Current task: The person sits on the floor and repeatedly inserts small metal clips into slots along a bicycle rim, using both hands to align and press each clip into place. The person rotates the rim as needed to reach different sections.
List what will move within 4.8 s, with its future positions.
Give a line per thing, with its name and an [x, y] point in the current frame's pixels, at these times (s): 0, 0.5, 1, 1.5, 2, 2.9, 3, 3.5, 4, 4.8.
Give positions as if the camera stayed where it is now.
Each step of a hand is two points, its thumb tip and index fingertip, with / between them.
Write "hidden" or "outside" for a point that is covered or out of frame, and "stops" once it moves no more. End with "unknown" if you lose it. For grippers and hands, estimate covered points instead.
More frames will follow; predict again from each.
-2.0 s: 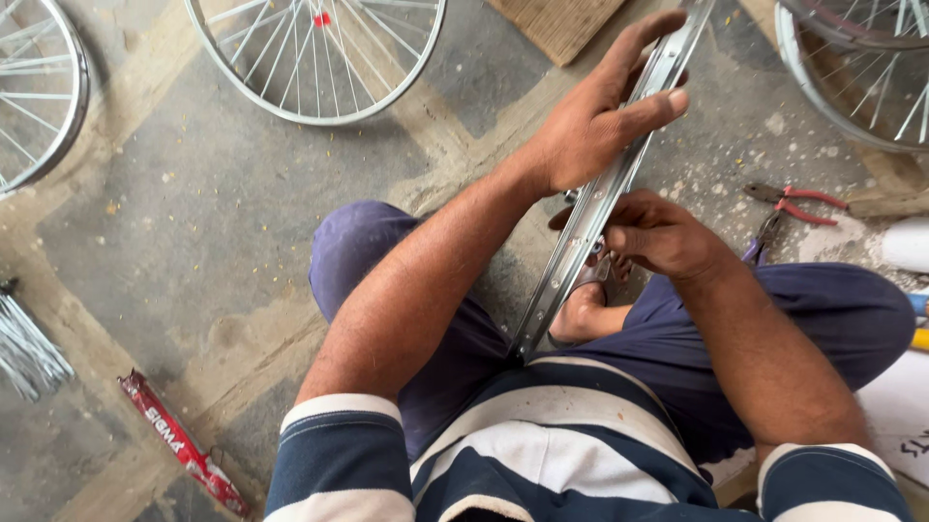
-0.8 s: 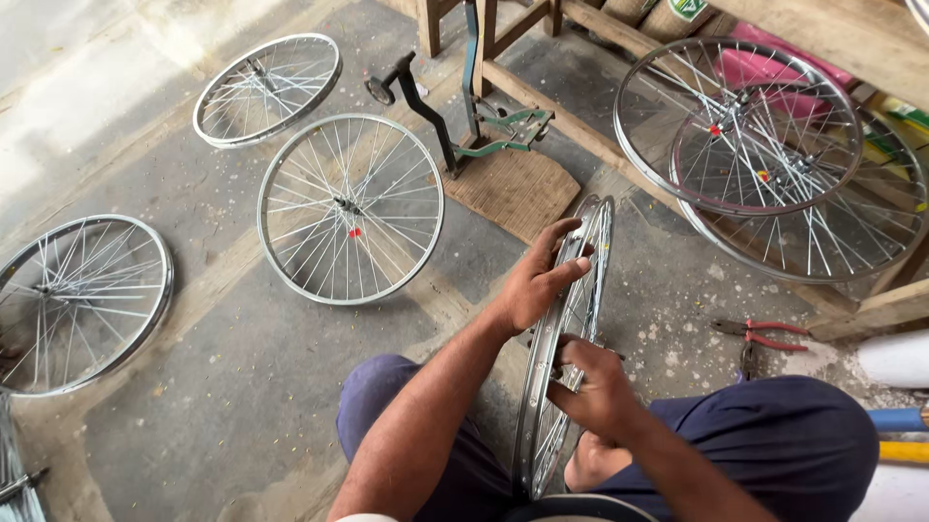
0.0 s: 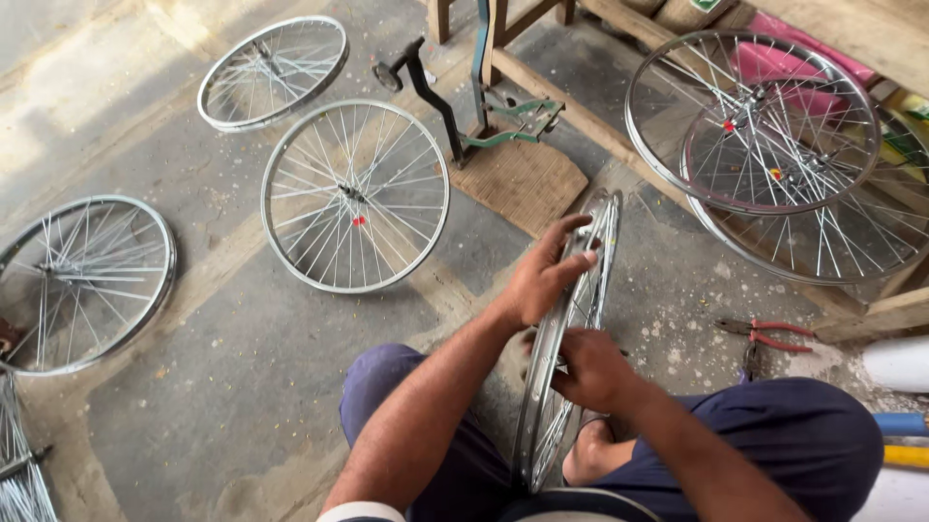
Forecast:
silver spoked bicycle wheel: [563, 344] [565, 343] [566, 343] [566, 342] [567, 337] [585, 328] [584, 325] [585, 318] [609, 321] [619, 304]
left hand: [594, 258]/[591, 218] [596, 259]/[594, 221] [599, 259]/[593, 218] [599, 257]/[592, 217] [599, 247]/[583, 206] [598, 237]/[588, 216] [601, 236]/[592, 217] [604, 227]/[598, 213] [601, 269]/[610, 278] [635, 297]/[637, 280]
right hand: [540, 374]/[529, 351] [566, 378]/[539, 353] [545, 366]/[561, 351] [568, 364]/[545, 334] [561, 370]/[562, 347] [586, 320]/[580, 308] [590, 343]/[577, 316] [575, 316]/[597, 312] [608, 309]/[646, 316] [620, 271]/[641, 260]

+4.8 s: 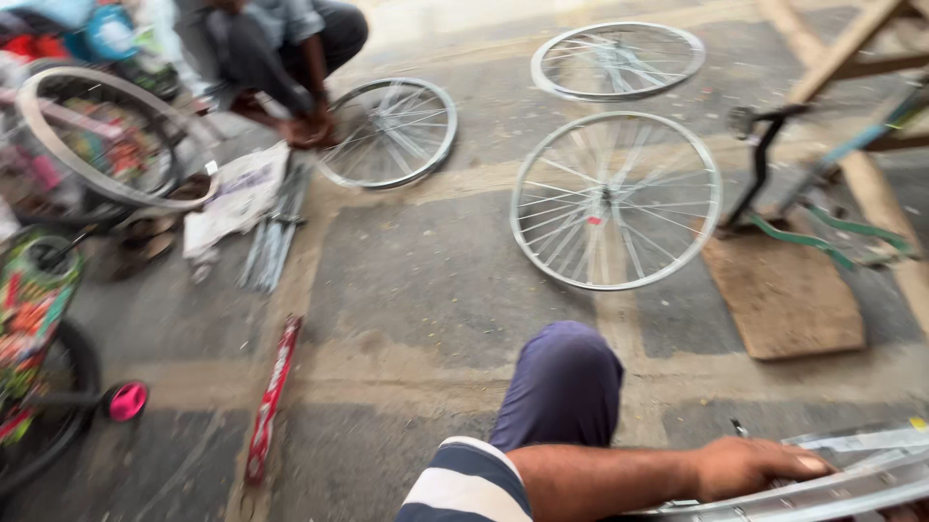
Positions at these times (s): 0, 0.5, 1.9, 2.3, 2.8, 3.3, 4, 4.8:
silver spoked bicycle wheel: [798, 486] [759, 464] [751, 475] [752, 462] [787, 490] [787, 483] [782, 476] [790, 460]
left hand: [826, 497]/[842, 483] [759, 452]/[779, 464] [746, 472]/[774, 488] [736, 438]/[747, 467] [747, 475]/[767, 515] [731, 458]/[765, 483] [714, 440]/[757, 482] [798, 513]/[816, 415]
right hand: [831, 458]/[872, 470] [757, 458]/[795, 434] [752, 508]/[775, 458] [726, 455]/[765, 471] [753, 521]/[773, 466] [736, 465]/[782, 487] [746, 487]/[784, 467] [725, 500]/[744, 493]

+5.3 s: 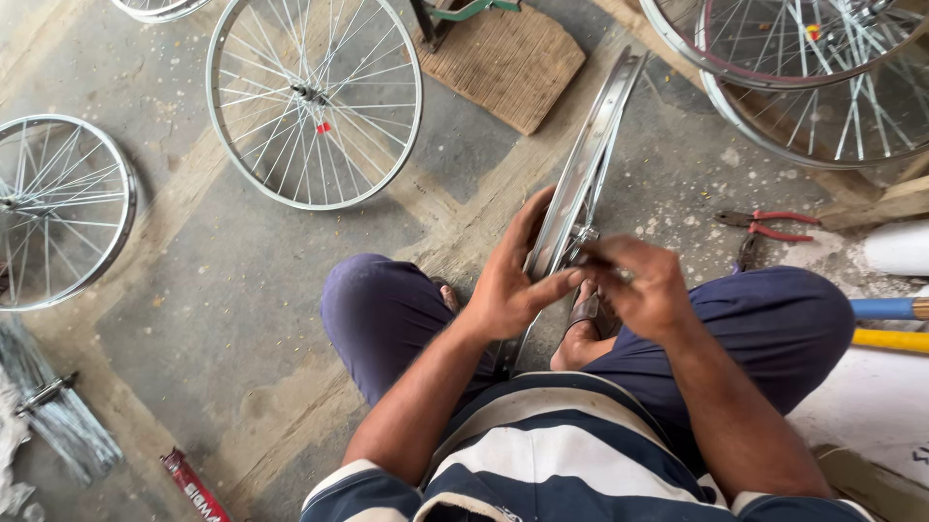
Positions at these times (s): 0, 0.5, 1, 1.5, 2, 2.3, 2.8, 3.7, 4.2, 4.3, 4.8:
silver spoked bicycle wheel: [570, 210] [581, 213] [586, 213] [578, 210] [589, 213] [596, 210] [591, 208] [590, 208] [584, 209] [580, 205] [598, 212]
left hand: [580, 281]/[552, 189] [580, 302]/[552, 219] [583, 305]/[554, 222] [584, 316]/[545, 218] [597, 311]/[561, 219] [601, 312]/[566, 218] [598, 313]/[561, 216] [595, 312]/[559, 220] [591, 307]/[553, 215] [593, 288]/[546, 191] [586, 301]/[568, 213]
right hand: [585, 269]/[577, 248] [598, 234]/[578, 233] [563, 241]/[582, 227] [577, 260]/[559, 226] [554, 237]/[561, 212] [597, 262]/[573, 230] [595, 265]/[596, 227] [552, 249]/[550, 220] [566, 250]/[585, 228] [582, 249]/[582, 224] [607, 241]/[608, 219]

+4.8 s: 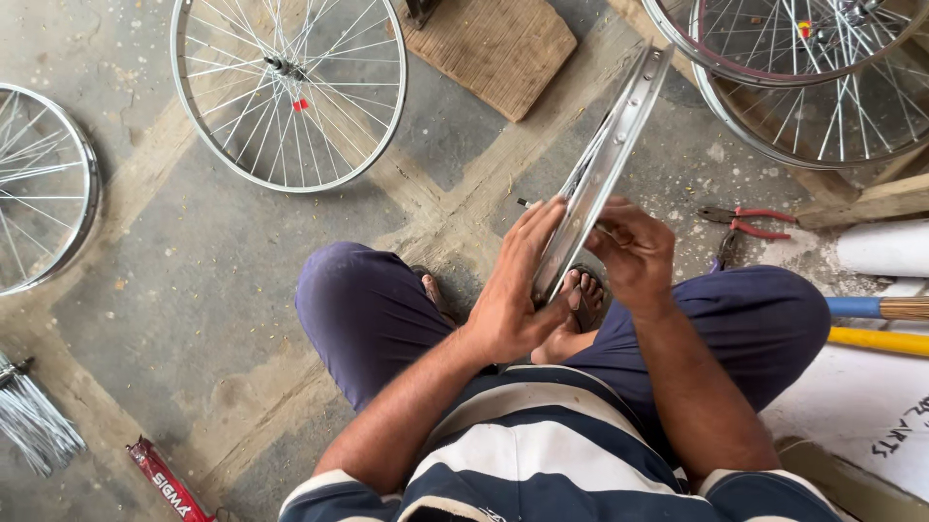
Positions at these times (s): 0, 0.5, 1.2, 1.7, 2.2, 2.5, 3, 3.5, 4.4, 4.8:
silver spoked bicycle wheel: [585, 206] [583, 210] [550, 207] [550, 206] [568, 208] [580, 207] [569, 216] [565, 220] [552, 218] [565, 213]
left hand: [570, 296]/[556, 207] [576, 306]/[545, 216] [561, 286]/[529, 197] [568, 266]/[535, 177] [528, 183]/[570, 167] [579, 175]/[606, 169] [546, 165]/[587, 178] [567, 196]/[595, 208] [561, 193]/[586, 197] [521, 195]/[586, 195]
right hand: [593, 235]/[594, 213] [557, 233]/[581, 228] [548, 220]/[558, 194] [534, 200]/[532, 165] [560, 184]/[596, 182] [596, 198]/[613, 170] [560, 201]/[582, 170] [590, 223]/[574, 190] [578, 225]/[578, 186] [579, 229]/[571, 191]

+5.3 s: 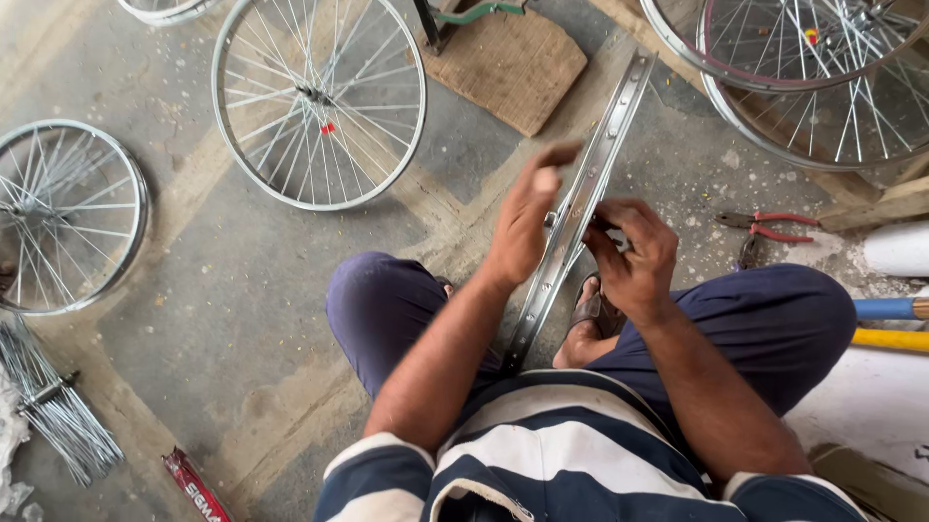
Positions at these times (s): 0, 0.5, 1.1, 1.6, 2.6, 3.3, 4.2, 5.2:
left hand: [557, 189]/[571, 149] [580, 293]/[567, 199] [562, 306]/[535, 216] [561, 309]/[532, 216] [570, 300]/[532, 207] [607, 286]/[549, 191] [599, 283]/[544, 191] [601, 293]/[549, 200]
right hand: [582, 227]/[593, 213] [604, 214]/[595, 200] [606, 215]/[583, 209] [595, 209]/[577, 206] [603, 227]/[590, 208] [562, 235]/[562, 214] [568, 233]/[572, 210] [596, 248]/[575, 217]

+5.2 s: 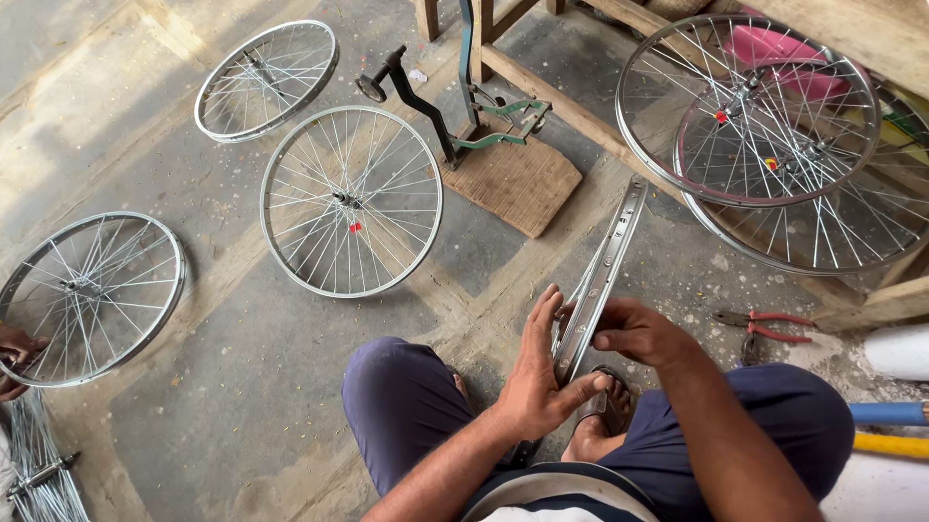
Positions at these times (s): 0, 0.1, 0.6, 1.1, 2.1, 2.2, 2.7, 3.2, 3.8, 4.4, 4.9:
left hand: [602, 386]/[550, 294] [601, 386]/[555, 296] [597, 379]/[563, 299] [586, 367]/[548, 291] [600, 378]/[568, 297] [602, 374]/[568, 297] [604, 389]/[572, 308] [604, 391]/[571, 307] [591, 394]/[560, 313] [569, 431]/[545, 363] [565, 433]/[540, 368]
right hand: [597, 341]/[577, 312] [579, 343]/[573, 312] [555, 332]/[562, 308] [553, 326]/[567, 299] [573, 340]/[560, 325] [567, 324]/[565, 305] [598, 349]/[579, 324] [578, 337]/[593, 318] [597, 342]/[598, 323] [601, 337]/[602, 309] [578, 335]/[573, 308]

